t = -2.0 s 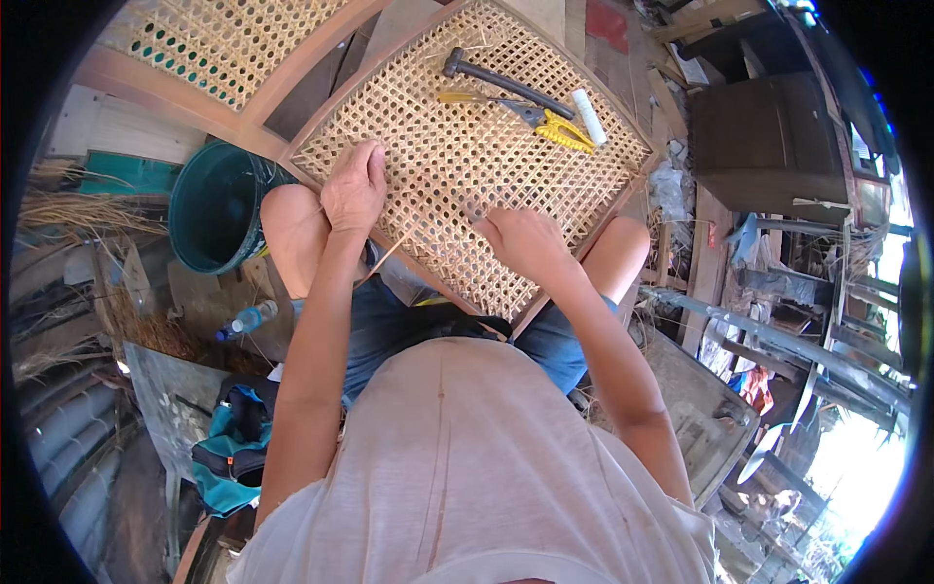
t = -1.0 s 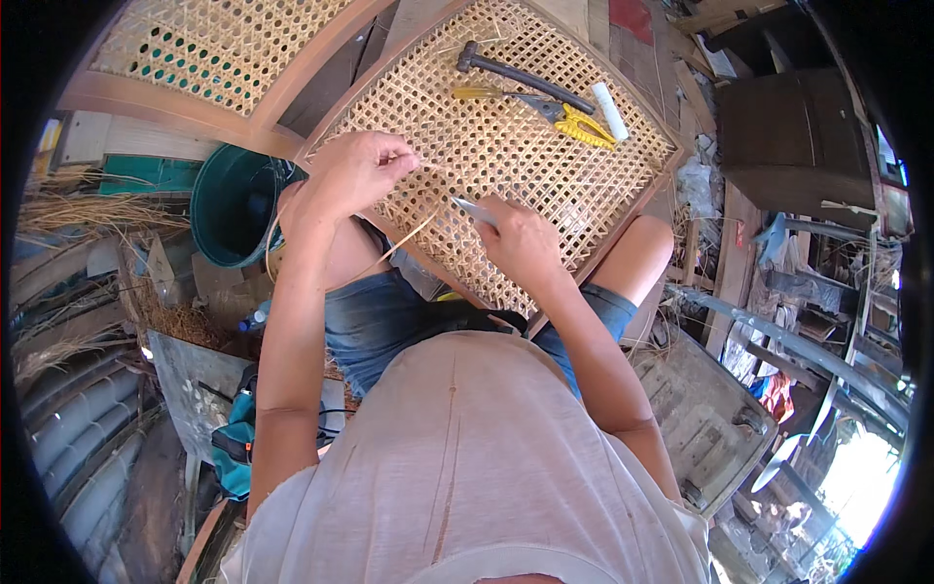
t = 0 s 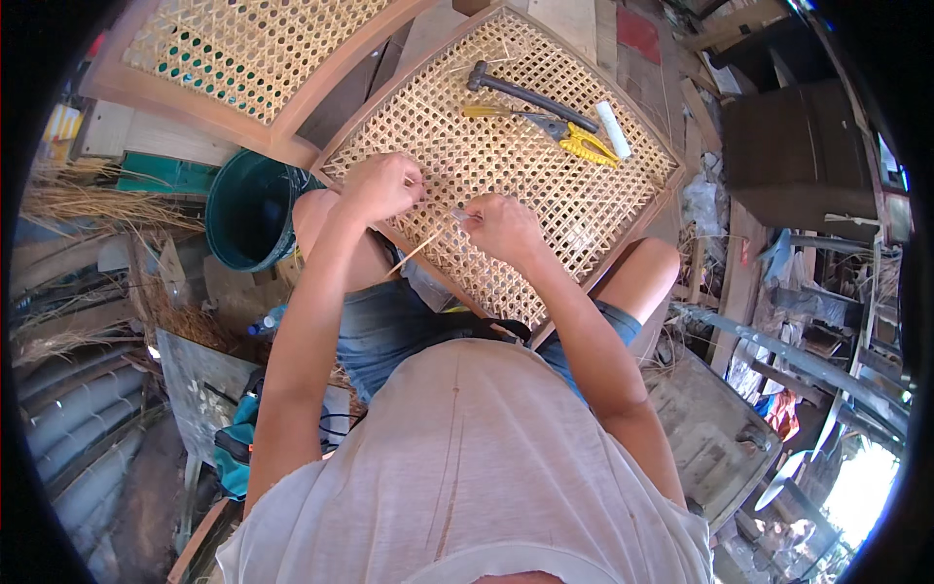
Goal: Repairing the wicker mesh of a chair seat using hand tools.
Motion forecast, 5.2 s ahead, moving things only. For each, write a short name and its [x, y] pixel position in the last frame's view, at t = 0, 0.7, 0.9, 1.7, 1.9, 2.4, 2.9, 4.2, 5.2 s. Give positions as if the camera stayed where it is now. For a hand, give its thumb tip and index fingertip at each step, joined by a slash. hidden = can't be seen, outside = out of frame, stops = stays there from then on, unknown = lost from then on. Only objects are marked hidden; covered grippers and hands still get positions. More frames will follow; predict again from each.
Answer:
small metal weaving tool: [460, 216] [456, 198] [502, 199] [478, 206] [470, 211] [505, 205] [542, 200] [443, 213] [471, 205]
long thin rattan strand: [417, 250] [414, 239] [437, 214] [413, 225] [415, 222] [456, 195] [489, 204] [372, 204] [391, 215]
left hand: [415, 189]/[409, 185] [425, 201]/[421, 198] [451, 188]/[449, 178] [439, 187]/[435, 186] [438, 186]/[433, 185] [452, 198]/[448, 190] [448, 203]/[451, 201] [318, 198]/[312, 213] [327, 200]/[333, 201]
right hand: [472, 220]/[472, 218] [457, 221]/[473, 218] [514, 222]/[518, 224] [488, 229]/[487, 224] [483, 229]/[486, 227] [471, 220]/[473, 218] [522, 211]/[526, 219] [444, 227]/[451, 221] [482, 215]/[475, 208]

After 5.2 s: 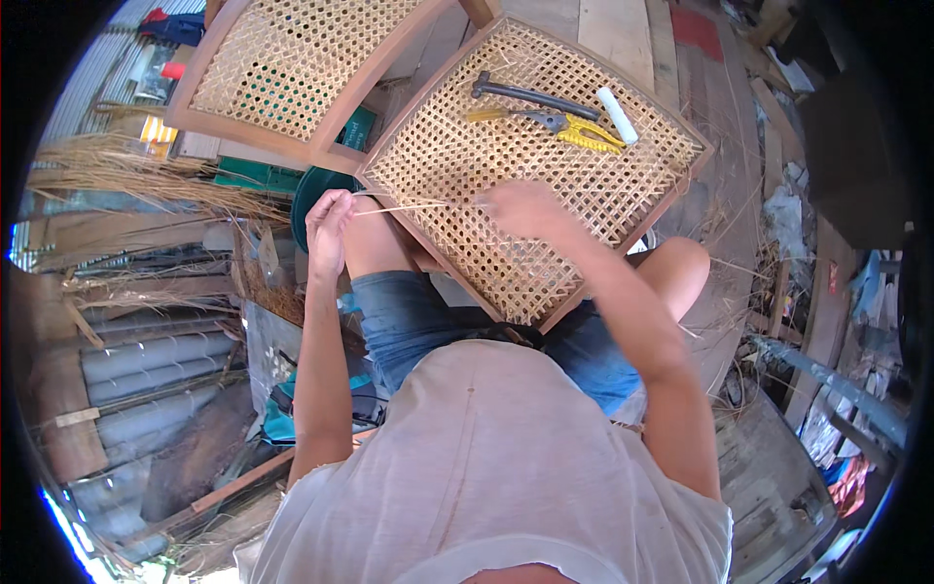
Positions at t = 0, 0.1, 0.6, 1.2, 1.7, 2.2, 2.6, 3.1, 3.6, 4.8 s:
small metal weaving tool: [483, 203] [553, 190] [764, 193] [804, 221] [854, 208] [443, 230] [528, 223] [496, 208] [502, 209] [518, 210]
long thin rattan strand: [401, 209] [425, 208] [667, 207] [645, 207] [739, 159] [280, 174] [483, 187] [472, 197] [462, 234] [499, 193]
left hand: [345, 196]/[352, 197] [394, 208]/[393, 211] [450, 206]/[449, 201] [449, 201]/[447, 200] [552, 172]/[559, 178] [152, 146]/[166, 119] [462, 184]/[463, 184] [458, 187]/[449, 187] [459, 187]/[458, 184] [488, 189]/[488, 187]
right hand: [491, 211]/[490, 206] [563, 200]/[553, 189] [761, 195]/[754, 190] [792, 202]/[789, 195] unknown

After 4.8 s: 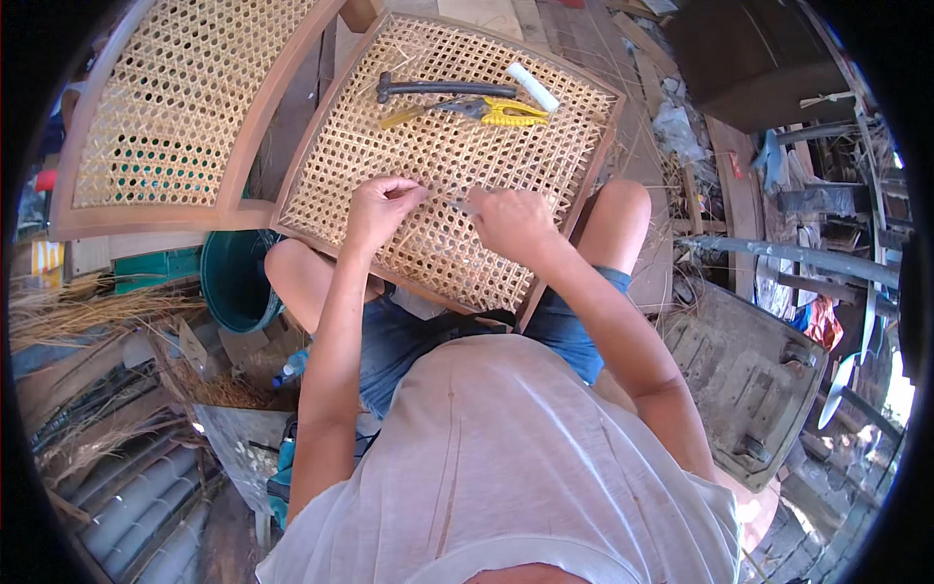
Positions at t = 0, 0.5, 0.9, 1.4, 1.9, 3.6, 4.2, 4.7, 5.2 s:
small metal weaving tool: [463, 206] [450, 206] [450, 204] [450, 187] [562, 153] [717, 125] [624, 135] [473, 214] [462, 196]
long thin rattan strand: [433, 196] [424, 218] [437, 204] [434, 202] [443, 189] [593, 162] [522, 173] [445, 191] [439, 195]
left hand: [423, 195]/[419, 193] [411, 189]/[405, 189] [429, 196]/[425, 193] [429, 210]/[424, 200] [354, 205]/[356, 184] [409, 214]/[406, 211] [231, 47]/[272, 20] [432, 169]/[430, 168] [424, 191]/[417, 188]
right hand: [480, 211]/[487, 209] [468, 214]/[470, 210] [470, 209]/[476, 204] [458, 208]/[458, 201] [548, 176]/[531, 171] [707, 128]/[703, 123] [590, 162]/[580, 128] [482, 223]/[488, 211] [481, 205]/[487, 208]

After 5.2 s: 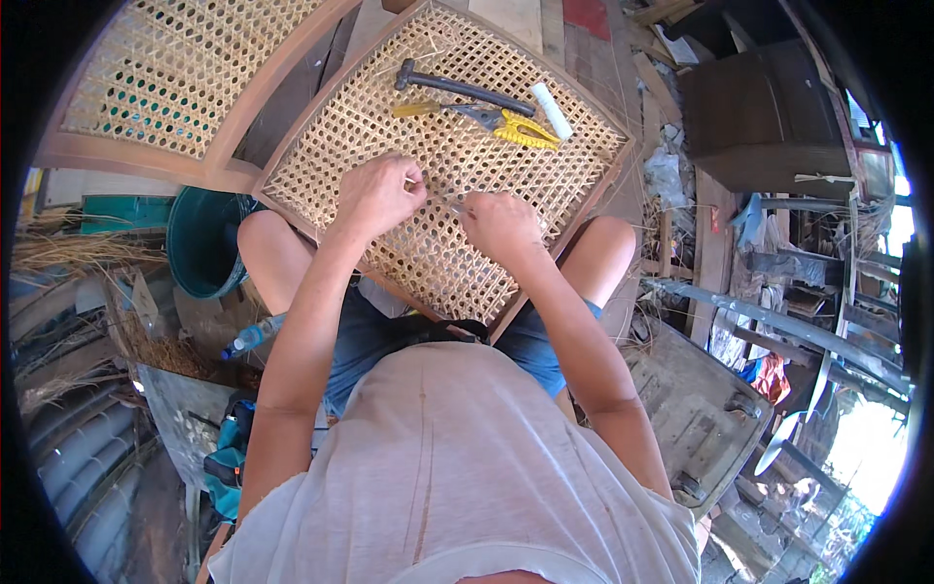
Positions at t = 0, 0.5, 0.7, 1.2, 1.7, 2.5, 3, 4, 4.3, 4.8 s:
small metal weaving tool: [455, 203] [462, 210] [479, 199] [548, 177] [474, 205] [480, 202] [548, 176] [575, 180] [621, 190] [708, 192]
long thin rattan strand: [435, 197] [446, 206] [430, 227] [517, 190] [453, 192] [463, 194] [491, 187] [424, 204] [533, 193] [603, 193]
left hand: [420, 190]/[413, 186] [433, 200]/[427, 196] [428, 200]/[423, 199] [486, 200]/[486, 187] [445, 184]/[435, 182] [451, 192]/[446, 187] [445, 199]/[437, 195] [409, 209]/[401, 207] [425, 211]/[423, 205] [426, 210]/[422, 189]
right hand: [473, 216]/[478, 219] [477, 220]/[483, 215] [470, 218]/[487, 218] [545, 191]/[553, 194] [492, 220]/[491, 215] [492, 219]/[497, 212] [550, 206]/[547, 203] [592, 193]/[593, 185] [633, 198]/[637, 191] [704, 192]/[713, 197]

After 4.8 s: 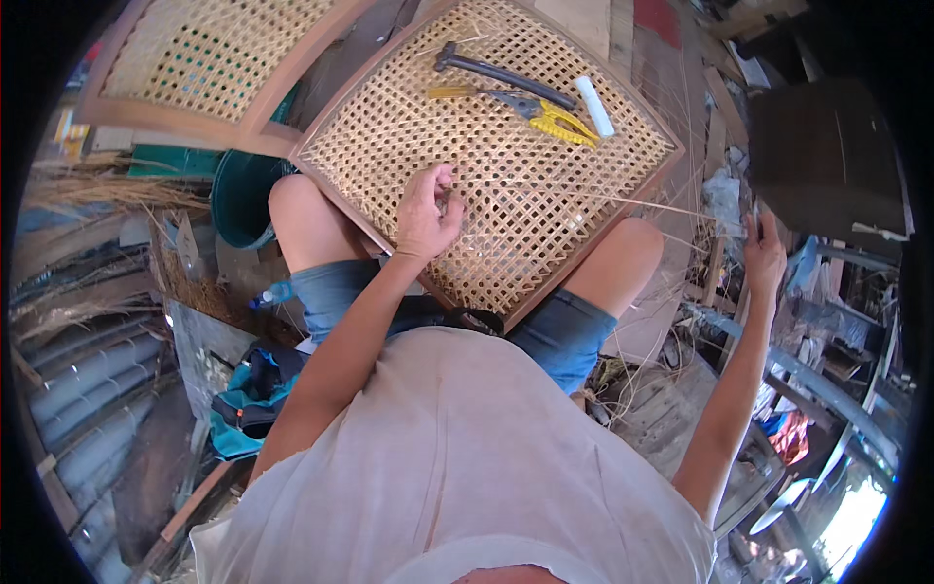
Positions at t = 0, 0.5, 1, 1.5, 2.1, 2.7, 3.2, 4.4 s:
small metal weaving tool: [757, 222] [851, 254] [487, 224] [525, 197] [517, 196] [625, 179] [535, 198] [653, 218]
long thin rattan strand: [642, 203] [721, 132] [403, 184] [506, 185] [503, 190] [572, 182] [508, 178] [545, 184]
left hand: [456, 194]/[454, 173] [609, 105]/[615, 121] [399, 70]/[424, 84] [486, 178]/[478, 177] [500, 185]/[490, 178] [549, 179]/[551, 178] [499, 168]/[494, 164] [465, 162]/[473, 142]
right hand: [754, 221]/[762, 229] [805, 209]/[795, 201] [487, 234]/[508, 192] [541, 212]/[542, 214] [526, 206]/[530, 203] [604, 193]/[607, 201] [552, 218]/[554, 215] [638, 219]/[637, 237]

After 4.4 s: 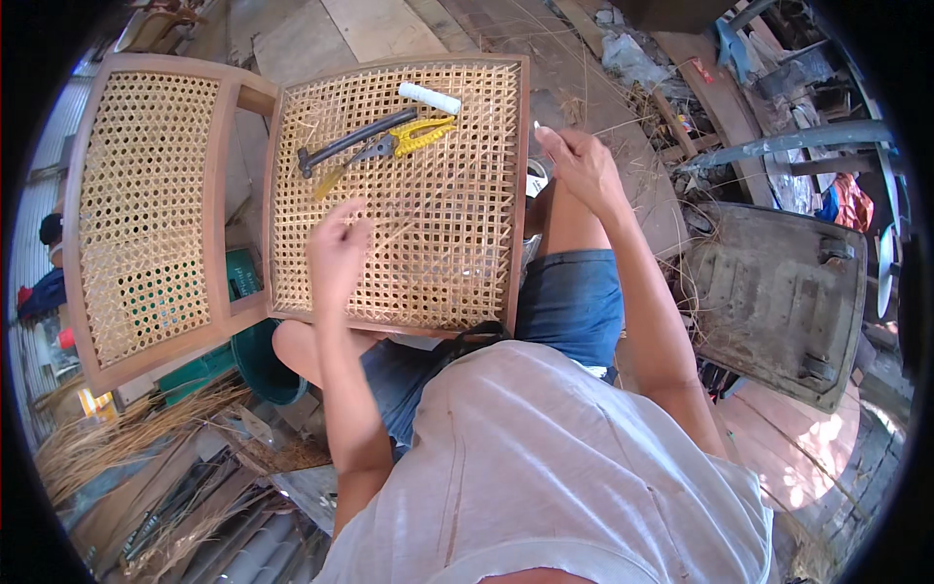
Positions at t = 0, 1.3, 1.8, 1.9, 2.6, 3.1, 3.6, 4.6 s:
small metal weaving tool: [541, 134] [627, 83] [630, 49] [601, 70] [429, 220] [419, 231] [485, 293] [467, 214]
long thin rattan strand: [445, 187] [523, 139] outside outside [590, 315] [590, 315] [590, 315] [421, 201]
left hand: [370, 227]/[364, 208] [408, 227]/[405, 217] [382, 103]/[407, 94] [254, 135]/[278, 107] [349, 272]/[328, 250] [356, 268]/[332, 247] [477, 231]/[435, 191] [401, 182]/[397, 178]
right hand: [527, 148]/[548, 160] [638, 85]/[635, 79] [608, 85]/[594, 77] [538, 184]/[530, 173] [436, 224]/[453, 217] [424, 236]/[446, 228] [495, 300]/[512, 305] [490, 220]/[481, 202]

